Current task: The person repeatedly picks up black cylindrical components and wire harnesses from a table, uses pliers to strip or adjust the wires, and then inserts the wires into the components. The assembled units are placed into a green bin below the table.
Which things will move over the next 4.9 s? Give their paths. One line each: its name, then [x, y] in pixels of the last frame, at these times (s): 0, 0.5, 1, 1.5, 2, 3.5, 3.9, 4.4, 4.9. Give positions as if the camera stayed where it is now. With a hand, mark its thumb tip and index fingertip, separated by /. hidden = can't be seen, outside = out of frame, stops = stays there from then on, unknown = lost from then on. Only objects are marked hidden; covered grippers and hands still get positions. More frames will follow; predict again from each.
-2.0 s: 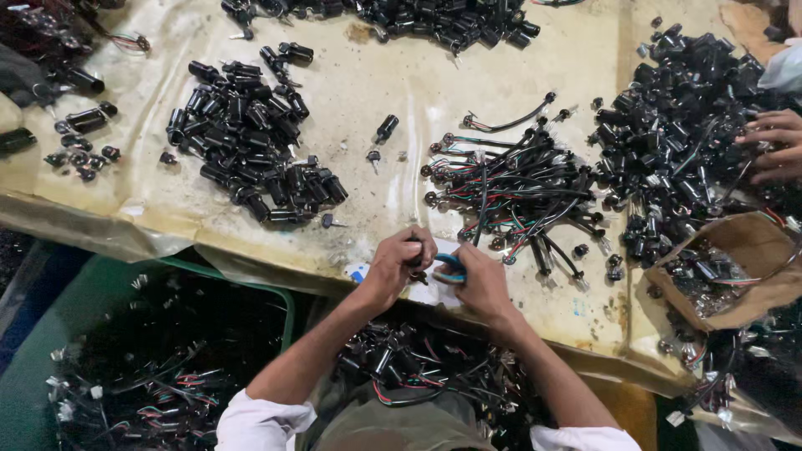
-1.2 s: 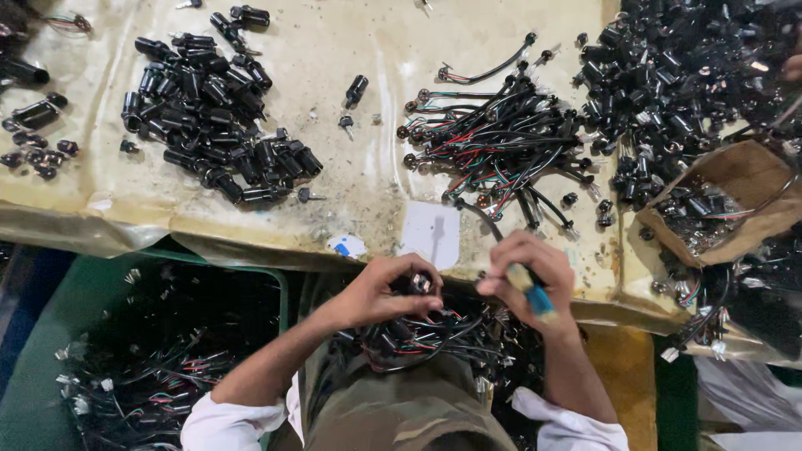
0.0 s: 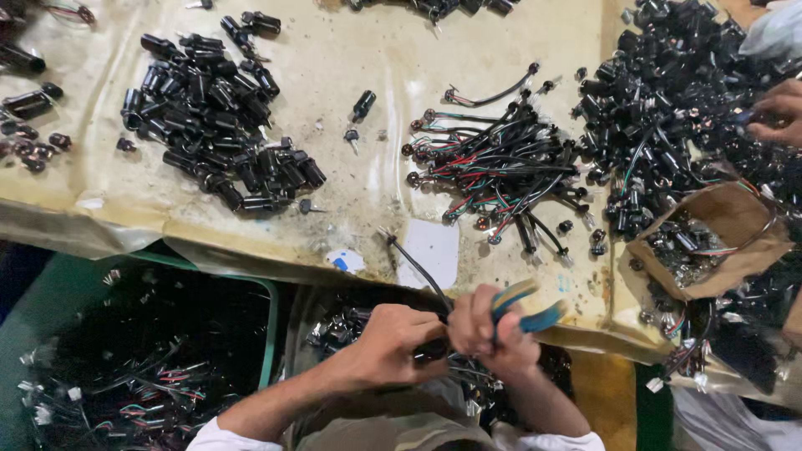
blue-handled pliers: [520, 312] [442, 221] [443, 219] [478, 214] [483, 271] [477, 289] [472, 283] [513, 222] [510, 223]
black cylindrical component: [363, 105] [363, 105] [378, 128] [400, 238] [401, 278] [413, 340] [400, 330] hidden hidden
black wire harness: hidden hidden hidden hidden [464, 215] [436, 251] [434, 249] [454, 332] hidden
left hand: [441, 368]/[441, 345] [397, 268]/[418, 251] [389, 144]/[381, 120] [419, 252]/[414, 237] [407, 283]/[416, 278] [426, 350]/[431, 340] [410, 342]/[410, 327] [383, 363]/[398, 357] [400, 336]/[423, 326]
right hand: [518, 325]/[494, 331] [449, 233]/[449, 217] [451, 236]/[458, 213] [457, 221]/[469, 216] [465, 277]/[475, 270] [458, 281]/[454, 304] [463, 269]/[454, 287] [505, 220]/[520, 211] [510, 223]/[520, 212]

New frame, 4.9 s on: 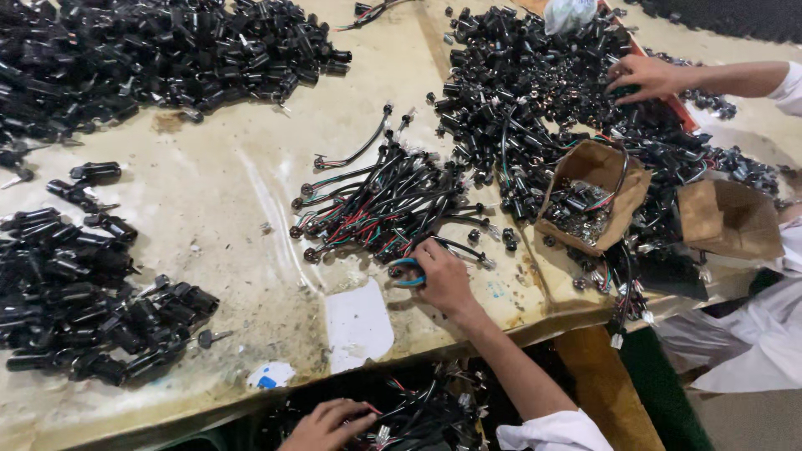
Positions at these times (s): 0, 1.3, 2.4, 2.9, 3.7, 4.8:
blue-handled pliers: [407, 273] [394, 302] [349, 235] [327, 293] [275, 314] [322, 331]
black wire harness: hidden hidden hidden hidden [302, 182] [327, 265]
pile of black cylindrical components: [81, 294] [116, 288] [64, 282] [45, 309] [54, 324] [54, 324]
left hand: [352, 437]/[372, 414] [186, 303]/[155, 295] [67, 282]/[43, 278] [156, 285]/[151, 260] [174, 142]/[138, 133] [261, 345]/[284, 344]
right hand: [407, 272]/[411, 258] [388, 294]/[400, 283] [340, 239]/[345, 221] [312, 296]/[304, 284] [278, 284]/[273, 282] [333, 340]/[322, 323]

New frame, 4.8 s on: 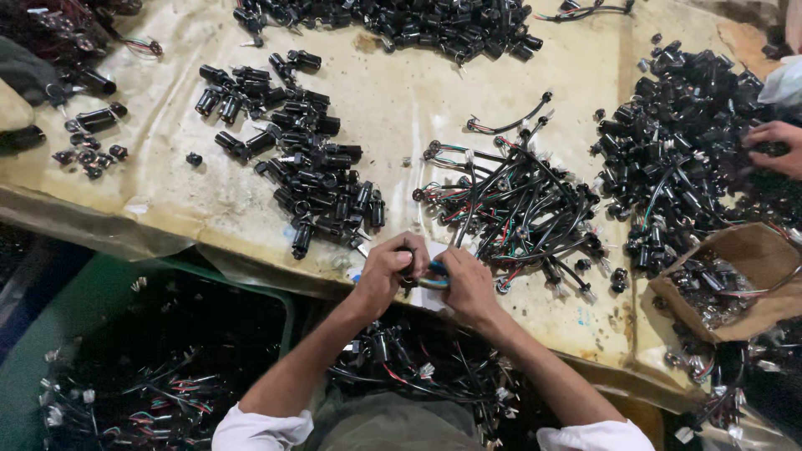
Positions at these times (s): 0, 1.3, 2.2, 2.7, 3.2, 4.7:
blue-handled pliers: [434, 274] [439, 327] [470, 376] [550, 399] [632, 403] [527, 428]
black cylindrical component: [406, 261] [404, 296] [432, 364] [452, 414] [398, 386] hidden
black wire harness: [465, 223] [429, 257] [445, 263] [444, 330] [473, 351] hidden
left hand: [406, 252]/[418, 262] [396, 286]/[400, 291] [450, 394]/[447, 380] [463, 436]/[458, 408] [414, 404]/[435, 388] [461, 395]/[490, 353]
right hand: [438, 287]/[438, 267] [413, 316]/[422, 315] [460, 375]/[460, 352] [584, 431]/[529, 410] [634, 422]/[586, 402] [515, 417]/[515, 399]

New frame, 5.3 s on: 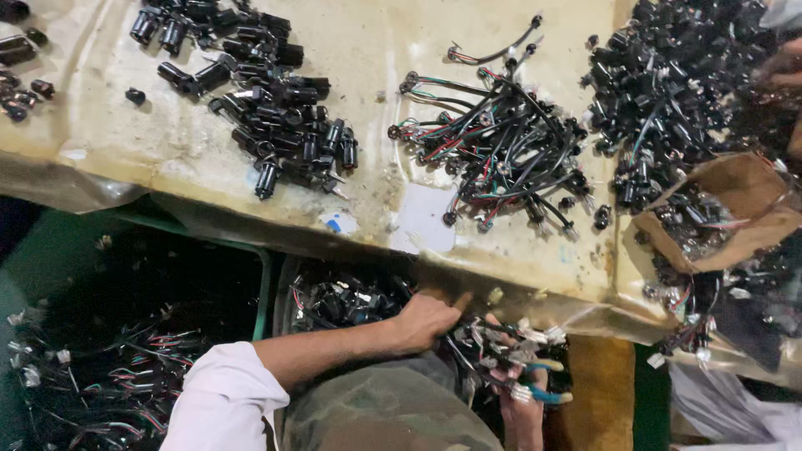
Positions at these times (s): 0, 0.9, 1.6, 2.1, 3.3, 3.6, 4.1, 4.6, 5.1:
blue-handled pliers: [536, 381] [574, 391] [602, 321] [519, 233] [473, 195] [466, 192] [470, 201] [390, 112] [407, 211]
pile of black cylindrical components: [257, 94] [257, 94] [257, 94] [257, 94] [272, 106] [271, 103] [287, 101] [275, 95] [275, 95]
bundle of wired components: [420, 326] [412, 329] [59, 409] [49, 347] stops
black cylindrical component: hidden hidden hidden hidden hidden hidden [367, 41] [367, 22] [368, 185]
left hand: [433, 335]/[467, 287] [426, 341]/[461, 293] outside [236, 259]/[162, 226] outside [245, 16]/[244, 6] [374, 29]/outside [384, 39]/[376, 12] [375, 205]/[373, 173]
right hand: [505, 365]/[514, 365] [536, 384]/[543, 380] [561, 312]/[575, 319] [494, 223]/[503, 230] [469, 183]/[468, 179] [463, 181]/[463, 176] [469, 192]/[474, 183] [400, 110]/[399, 97] [405, 221]/[404, 201]

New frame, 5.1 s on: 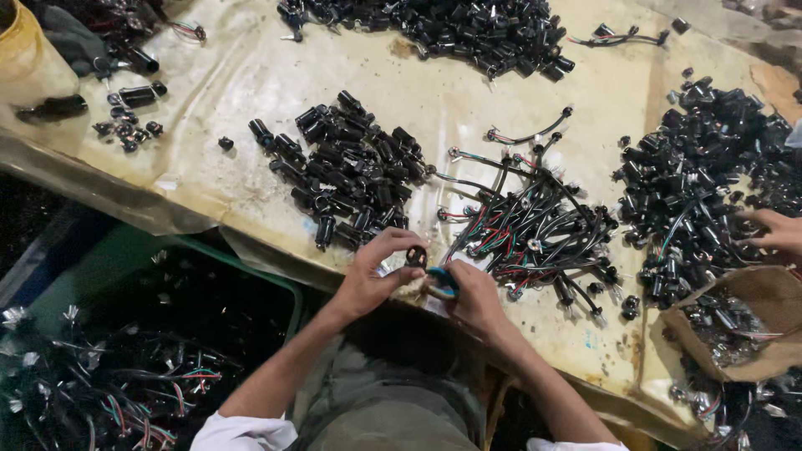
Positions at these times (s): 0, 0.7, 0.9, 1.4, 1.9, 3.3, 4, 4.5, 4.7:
blue-handled pliers: [442, 282] [439, 282] [452, 278] [465, 346] [552, 387] [491, 216] [470, 266] [558, 252] [503, 281]
black cylindrical component: [415, 257] [397, 307] [406, 301] [420, 353] [436, 396] [314, 276] [364, 352] stops
black wire harness: hidden hidden [471, 238] [455, 272] [464, 316] [346, 215] [388, 359] stops
black cylindrical component: hidden hidden hidden hidden hidden hidden hidden [399, 222] [411, 244]
left hand: [419, 275]/[421, 247] [398, 301]/[412, 305] [410, 312]/[420, 299] [434, 373]/[422, 353] [451, 406]/[446, 384] [345, 281]/[359, 262] [403, 302]/[404, 287] [408, 234]/[399, 215] [402, 244]/[414, 229]
right hand: [439, 291]/[441, 272] [448, 294]/[441, 270] [448, 286]/[450, 270] [444, 362]/[449, 343] [562, 414]/[515, 386] [492, 218]/[504, 210] [467, 275]/[464, 257] [544, 236]/[539, 237] [472, 285]/[490, 272]

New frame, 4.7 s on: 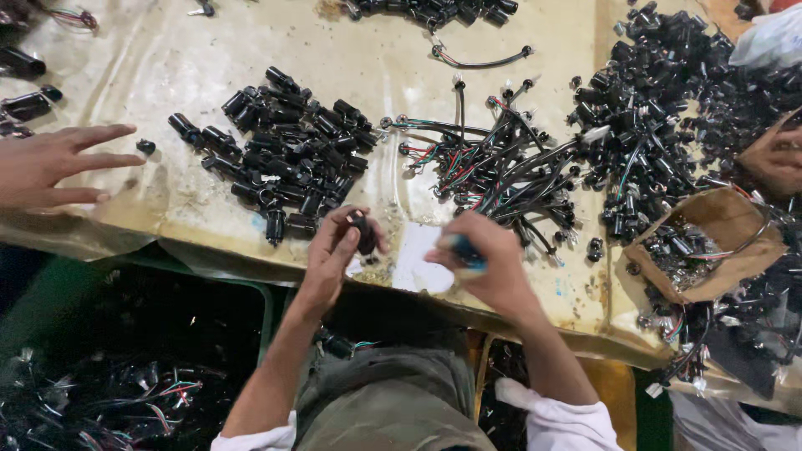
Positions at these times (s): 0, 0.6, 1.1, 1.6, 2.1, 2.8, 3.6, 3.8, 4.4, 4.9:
blue-handled pliers: [466, 253] [423, 258] [476, 304] [463, 327] [492, 339] [497, 257] [428, 259] [427, 253] [453, 277] [560, 309]
black cylindrical component: [362, 234] [375, 262] [397, 311] [413, 338] [401, 346] [352, 391] [327, 352] [327, 352] hidden hidden
black wire harness: hidden hidden [427, 223] [397, 271] [385, 269] [422, 404] hidden hidden hidden hidden
black cylindrical component: hidden hidden hidden hidden hidden hidden [305, 222] [355, 229] [392, 289] [399, 304]
black wire harness: hidden hidden hidden hidden hidden hidden hidden hidden [462, 243] [504, 254]
left hand: [355, 233]/[366, 213] [379, 265]/[390, 258] [407, 327]/[420, 300] [431, 357]/[429, 338] [417, 348]/[415, 331] [372, 418]/[393, 397] [308, 235]/[303, 208] [363, 246]/[353, 219] [385, 293]/[404, 285] [413, 325]/[420, 299]
right hand: [436, 262]/[452, 245] [432, 271]/[424, 250] [433, 304]/[442, 293] [430, 345]/[439, 329] [446, 350]/[447, 330] [460, 252]/[468, 243] [418, 264]/[423, 248] [432, 262]/[432, 240] [435, 280]/[443, 266] [503, 305]/[514, 296]

